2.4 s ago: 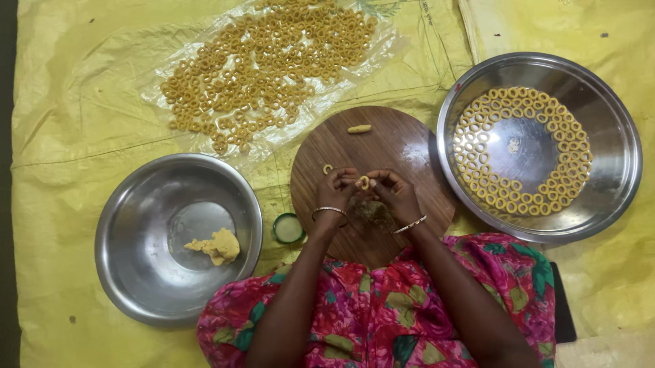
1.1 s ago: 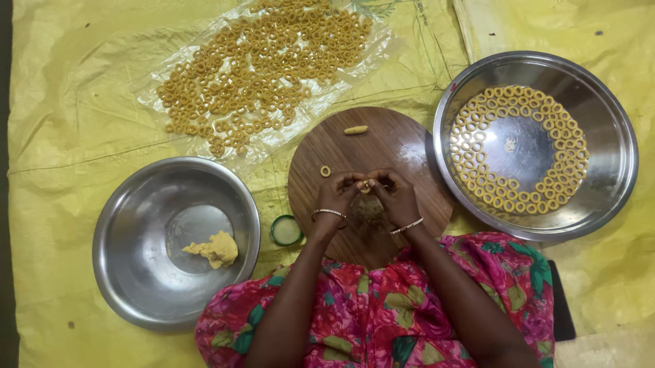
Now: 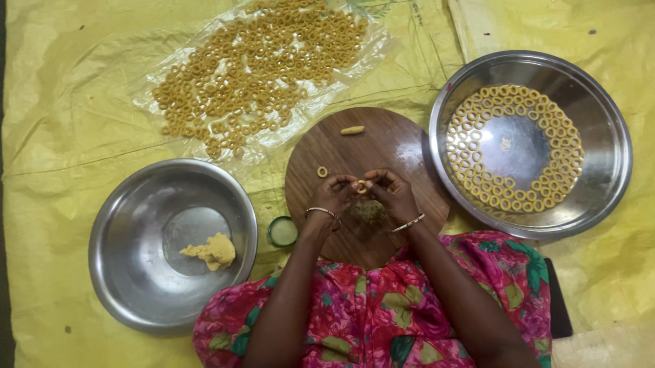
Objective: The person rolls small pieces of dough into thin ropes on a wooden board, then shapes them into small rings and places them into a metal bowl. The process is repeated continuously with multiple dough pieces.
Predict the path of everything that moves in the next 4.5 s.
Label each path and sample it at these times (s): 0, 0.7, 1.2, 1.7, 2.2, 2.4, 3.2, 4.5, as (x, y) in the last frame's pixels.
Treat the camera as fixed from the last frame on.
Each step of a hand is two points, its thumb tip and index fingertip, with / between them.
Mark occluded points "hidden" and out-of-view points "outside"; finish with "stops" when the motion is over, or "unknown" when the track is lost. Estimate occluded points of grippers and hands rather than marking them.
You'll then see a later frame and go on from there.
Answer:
small dough ring: (361, 187) (335, 175) (347, 182) (353, 190) (377, 177) hidden hidden hidden
left hand: (355, 183)/(354, 180) (339, 175)/(333, 167) (343, 183)/(340, 174) (349, 187)/(348, 182) (357, 189)/(356, 180) (353, 187)/(353, 179) (353, 189)/(354, 185) (322, 186)/(323, 174)
right hand: (370, 184)/(368, 177) (464, 212)/(472, 198) (425, 166)/(437, 174) (363, 187)/(359, 183) (383, 184)/(382, 180) (483, 145)/(488, 142) (492, 175)/(491, 176) (384, 201)/(379, 193)

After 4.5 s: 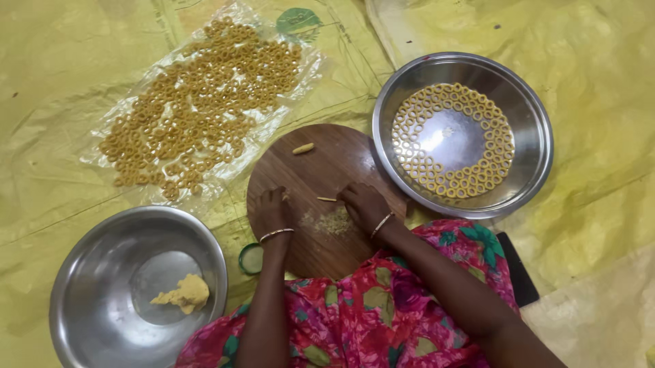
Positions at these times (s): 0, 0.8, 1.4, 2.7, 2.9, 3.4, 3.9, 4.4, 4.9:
left hand: (284, 202)/(283, 191) (322, 205)/(318, 196) (325, 202)/(321, 193) (324, 204)/(321, 193) (324, 203)/(321, 194) (325, 201)/(321, 192) (307, 194)/(305, 195) (243, 195)/(250, 193) (244, 196)/(252, 191)
right hand: (345, 206)/(339, 199) (433, 150)/(433, 144) (454, 165)/(450, 163) (447, 148)/(443, 148) (444, 147)/(439, 148) (436, 149)/(433, 147) (416, 160)/(408, 156) (317, 188)/(314, 182) (302, 140)/(303, 141)

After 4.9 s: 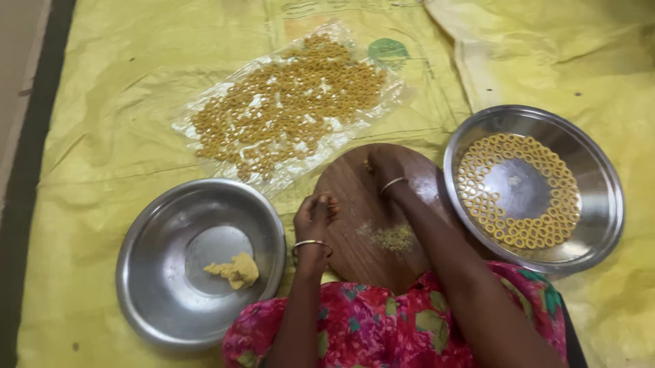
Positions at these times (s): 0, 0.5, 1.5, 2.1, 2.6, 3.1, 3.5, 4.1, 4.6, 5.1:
thick piece of yellow dough: (368, 164) (362, 179) (352, 224) (404, 205) (391, 204) (403, 201) (407, 200) (404, 197) (400, 199) (409, 203)
left hand: (323, 198)/(329, 196) (323, 197)/(328, 196) (338, 204)/(342, 203) (385, 223)/(385, 218) (369, 213)/(371, 208) stops
right hand: (372, 161)/(373, 163) (370, 186)/(363, 180) (355, 230)/(353, 218) (402, 203)/(399, 204) (397, 200)/(393, 200) (400, 201)/(394, 196) (406, 201)/(401, 194) (410, 197)/(403, 191) (405, 208)/(403, 195) (406, 210)/(405, 198)

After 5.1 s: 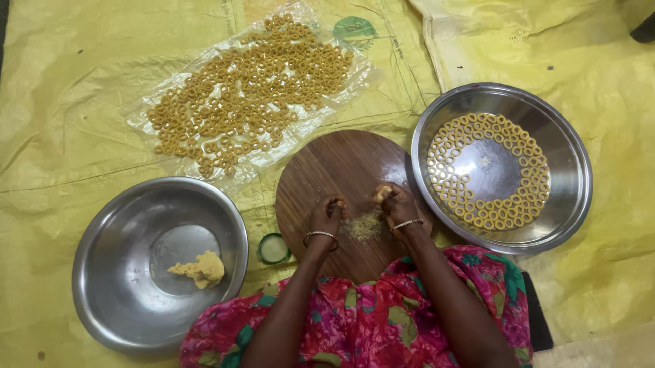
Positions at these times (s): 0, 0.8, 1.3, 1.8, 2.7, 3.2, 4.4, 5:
thick piece of yellow dough: (382, 193) (378, 192) (386, 190) (381, 191) (367, 186) (375, 191) (366, 191) (380, 196)
right hand: (379, 200)/(378, 188) (380, 196)/(379, 187) (378, 187)/(377, 185) (383, 193)/(379, 184) (382, 189)/(368, 183) (377, 196)/(376, 186) (384, 189)/(367, 185) (374, 197)/(376, 192)

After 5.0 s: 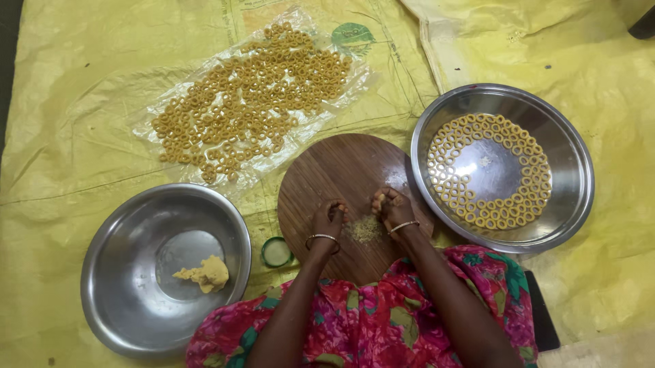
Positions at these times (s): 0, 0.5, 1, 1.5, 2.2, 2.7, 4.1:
thick piece of yellow dough: (380, 197) (375, 194) (367, 191) (383, 199) (377, 194) (372, 192) (367, 185)
right hand: (374, 198)/(375, 193) (376, 195)/(371, 189) (371, 203)/(367, 183) (380, 189)/(377, 197) (379, 197)/(378, 190) (369, 201)/(369, 188) (388, 188)/(371, 187)

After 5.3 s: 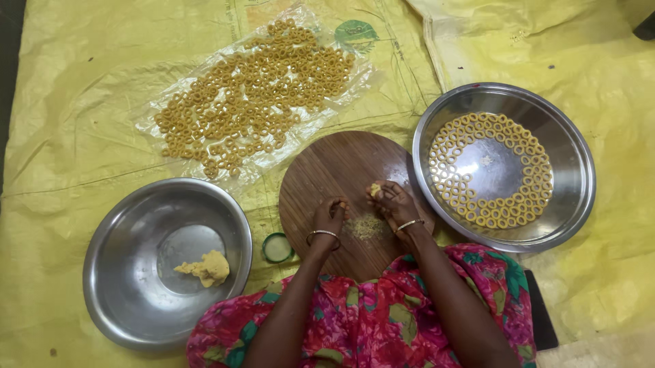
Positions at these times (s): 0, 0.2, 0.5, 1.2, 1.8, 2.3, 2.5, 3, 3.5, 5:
thick piece of yellow dough: (375, 189) (376, 192) (377, 194) (376, 188) (386, 193) (373, 191) (383, 193) (379, 189) (386, 191) (385, 199)
right hand: (377, 192)/(376, 182) (378, 198)/(375, 187) (380, 197)/(373, 191) (385, 191)/(377, 185) (384, 194)/(381, 188) (381, 193)/(374, 183) (381, 193)/(381, 189) (375, 197)/(377, 180) (386, 183)/(382, 188) (384, 187)/(380, 192)

